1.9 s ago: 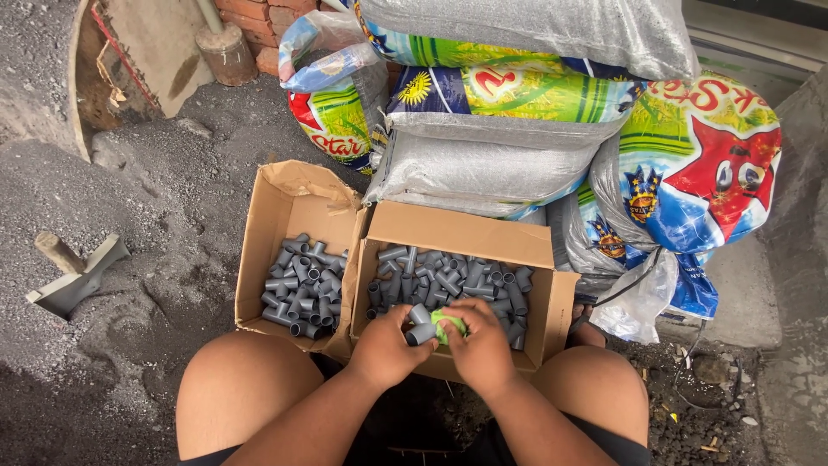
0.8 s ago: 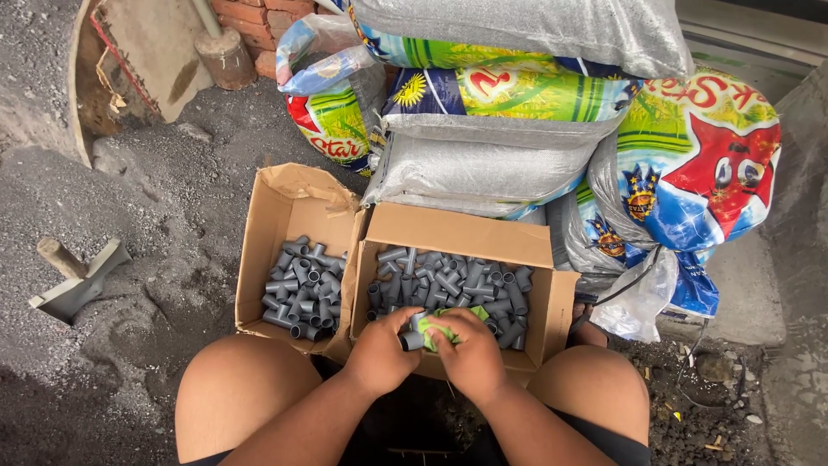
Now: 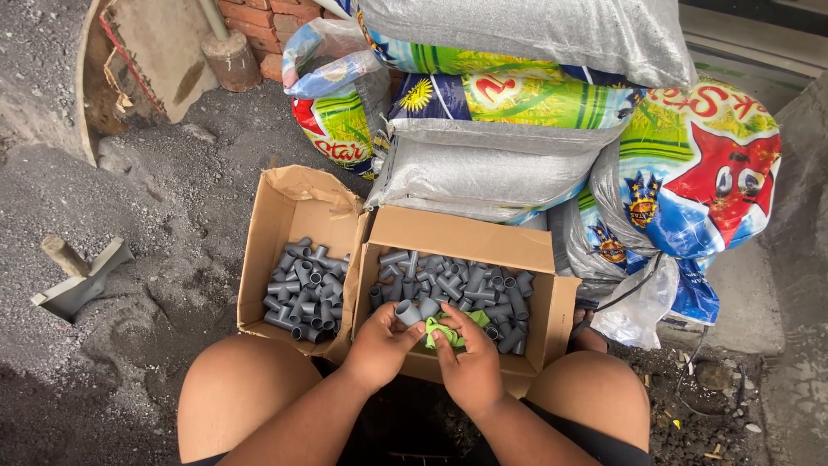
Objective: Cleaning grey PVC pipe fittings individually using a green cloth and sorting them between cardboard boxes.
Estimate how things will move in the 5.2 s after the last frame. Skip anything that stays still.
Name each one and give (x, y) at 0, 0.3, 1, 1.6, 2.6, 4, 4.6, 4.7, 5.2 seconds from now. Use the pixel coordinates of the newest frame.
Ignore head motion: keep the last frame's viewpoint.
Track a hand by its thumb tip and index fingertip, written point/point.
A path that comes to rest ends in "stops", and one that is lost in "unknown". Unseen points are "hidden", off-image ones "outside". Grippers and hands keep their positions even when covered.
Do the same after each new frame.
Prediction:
grey PVC tee fitting: (417, 312) (419, 315) (419, 321) (414, 316) (415, 315) (418, 318) (426, 332) (427, 335) (419, 328)
left hand: (423, 325)/(420, 320) (421, 325)/(416, 310) (421, 334)/(415, 308) (414, 324)/(406, 303) (412, 317)/(402, 296) (423, 331)/(409, 299) (430, 346)/(425, 312) (430, 350)/(432, 317) (422, 341)/(421, 305)
right hand: (437, 336)/(446, 305) (440, 332)/(447, 304) (447, 332)/(458, 298) (428, 337)/(433, 326) (437, 330)/(434, 322) stops

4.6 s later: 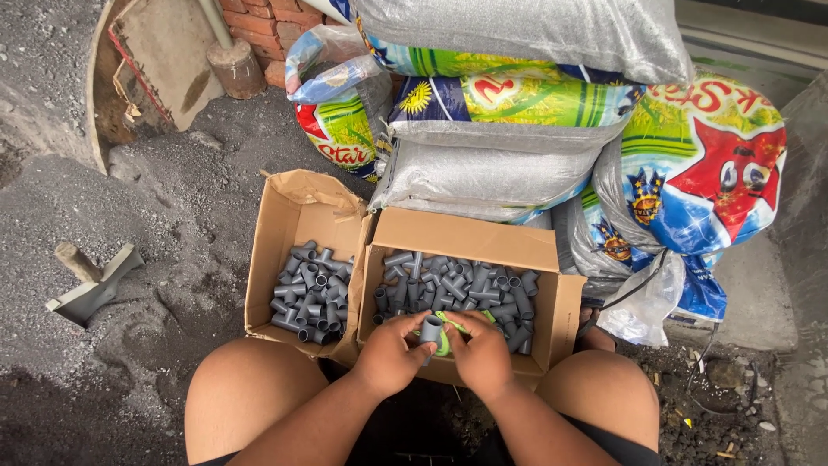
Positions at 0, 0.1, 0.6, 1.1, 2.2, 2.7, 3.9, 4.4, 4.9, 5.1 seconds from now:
grey PVC tee fitting: (431, 331) (432, 334) (424, 327) (416, 330) (411, 336) (417, 330) (412, 351) (412, 344) (415, 335) (415, 335)
left hand: (435, 345)/(430, 311) (435, 349)/(437, 317) (427, 340)/(425, 305) (418, 342)/(411, 312) (413, 347)/(407, 318) (410, 337)/(411, 313) (412, 361)/(412, 335) (411, 358)/(410, 343) (411, 357)/(415, 350) (413, 354)/(413, 354)
right hand: (448, 326)/(443, 313) (448, 331)/(442, 317) (440, 335)/(442, 317) (430, 343)/(427, 326) (429, 346)/(429, 329) (429, 352)/(426, 339) (435, 347)/(431, 328) (438, 339)/(442, 322) (428, 348)/(428, 330) (435, 342)/(436, 328)

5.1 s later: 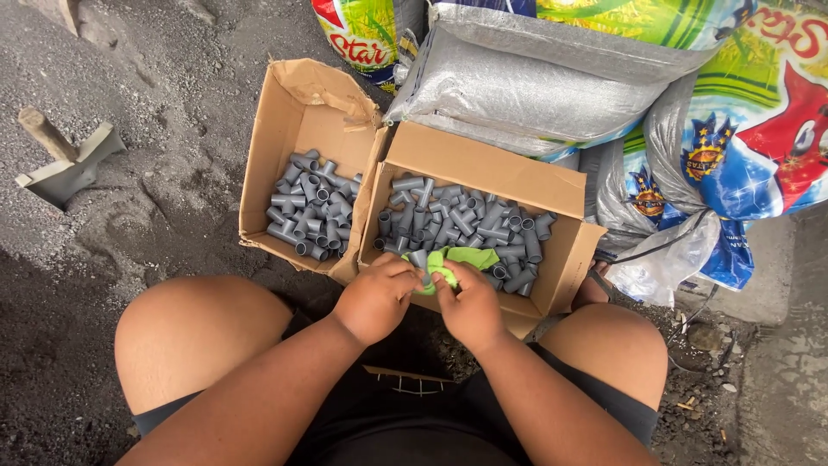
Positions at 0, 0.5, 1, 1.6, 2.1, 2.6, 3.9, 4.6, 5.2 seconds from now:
grey PVC tee fitting: (420, 265) (422, 269) (424, 275) (429, 275) (418, 275) (417, 269) (409, 254) (400, 262) (320, 225)
left hand: (416, 284)/(416, 284) (419, 293)/(415, 300) (424, 293)/(418, 303) (427, 295)/(422, 303) (421, 289)/(414, 272) (398, 260)/(396, 270) (402, 260)/(397, 262) (398, 271)/(382, 265) (322, 232)/(314, 239)
right hand: (440, 276)/(442, 261) (437, 276)/(438, 267) (446, 271)/(445, 259) (453, 269)/(449, 260) (444, 271)/(446, 259) (441, 274)/(439, 265) (428, 279)/(434, 269) (438, 269)/(437, 261) (475, 240)/(478, 234)

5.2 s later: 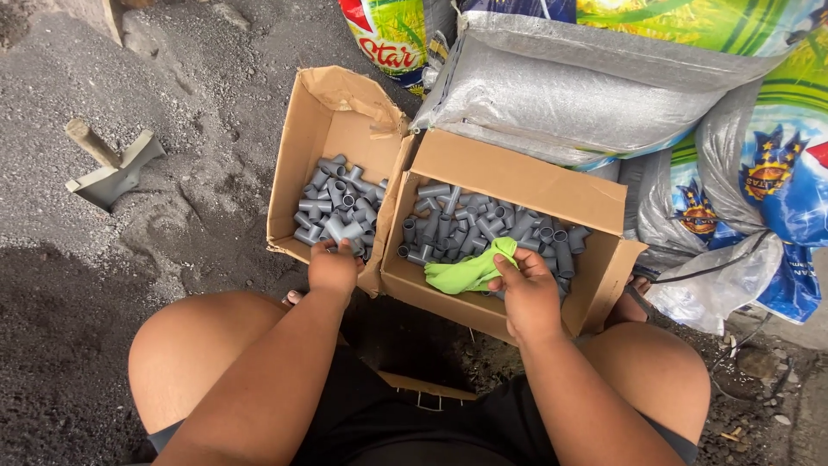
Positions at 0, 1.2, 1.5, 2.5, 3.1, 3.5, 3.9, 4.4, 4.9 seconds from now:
green cloth: (471, 269) (626, 254) (624, 258) (555, 259) (516, 302) (521, 301) (515, 296) (511, 292) (507, 294)
grey PVC tee fitting: hidden hidden hidden (494, 258) (462, 295) (460, 297) (467, 289) (460, 289) (456, 300)
left hand: (344, 241)/(336, 246) (475, 275)/(467, 264) (501, 270)/(497, 246) (496, 258)/(479, 252) (471, 308)/(451, 294) (461, 313)/(448, 299) (459, 305)/(448, 291) (456, 312)/(448, 293) (452, 326)/(449, 303)
right hand: (499, 256)/(502, 249) (670, 251)/(686, 245) (671, 258)/(687, 246) (575, 257)/(566, 230) (491, 307)/(490, 282) (466, 326)/(459, 301) (473, 315)/(466, 290) (477, 314)/(468, 289) (485, 310)/(480, 290)

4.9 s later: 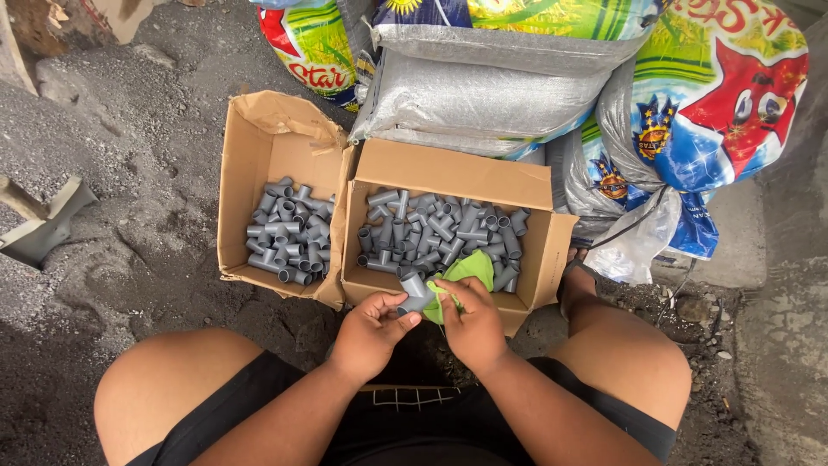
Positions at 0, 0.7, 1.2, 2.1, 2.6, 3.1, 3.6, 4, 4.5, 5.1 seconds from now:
grey PVC tee fitting: (415, 293) (413, 306) (408, 300) (398, 304) (398, 294) stops
left hand: (415, 317)/(410, 297) (417, 322)/(415, 303) (415, 313)/(398, 282) (406, 312)/(401, 292) (402, 309)/(394, 292) stops
right hand: (443, 296)/(436, 278) (432, 314)/(420, 295) (428, 306)/(422, 289) (421, 308)/(414, 292) (409, 316)/(402, 295) (409, 319)/(402, 289) (421, 305)/(418, 280) (422, 303)/(421, 283) (420, 305)/(417, 289) (410, 314)/(407, 299)

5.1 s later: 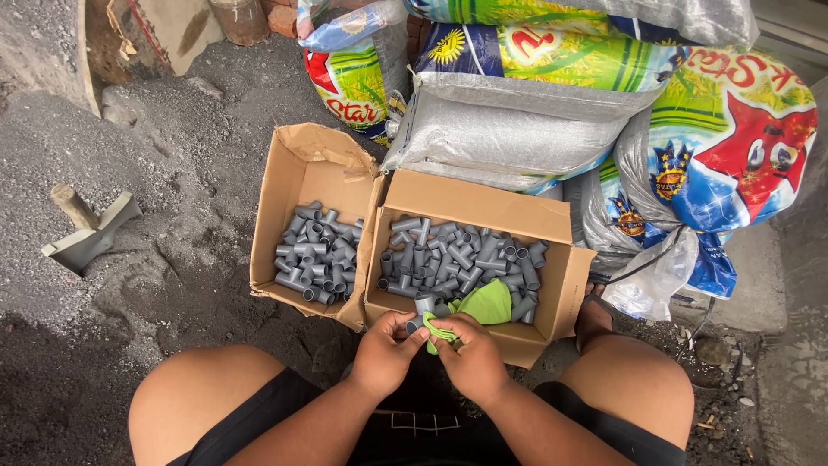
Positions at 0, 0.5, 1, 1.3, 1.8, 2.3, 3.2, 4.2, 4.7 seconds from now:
grey PVC tee fitting: (424, 315) (422, 314) (422, 315) (421, 316) (422, 321) (421, 315) (437, 306) stops
left hand: (426, 332)/(418, 318) (425, 333)/(418, 319) (424, 331)/(418, 316) (425, 331)/(418, 316) (428, 333)/(420, 313) (424, 327)/(415, 312) (445, 313)/(438, 311) (443, 322)/(432, 306) (437, 318)/(430, 308)
right hand: (434, 338)/(432, 322) (438, 333)/(435, 317) (443, 325)/(441, 306) (436, 333)/(432, 311) (446, 331)/(433, 307) (440, 331)/(438, 301) (454, 330)/(446, 297) (465, 315)/(464, 295) (460, 318)/(461, 290)

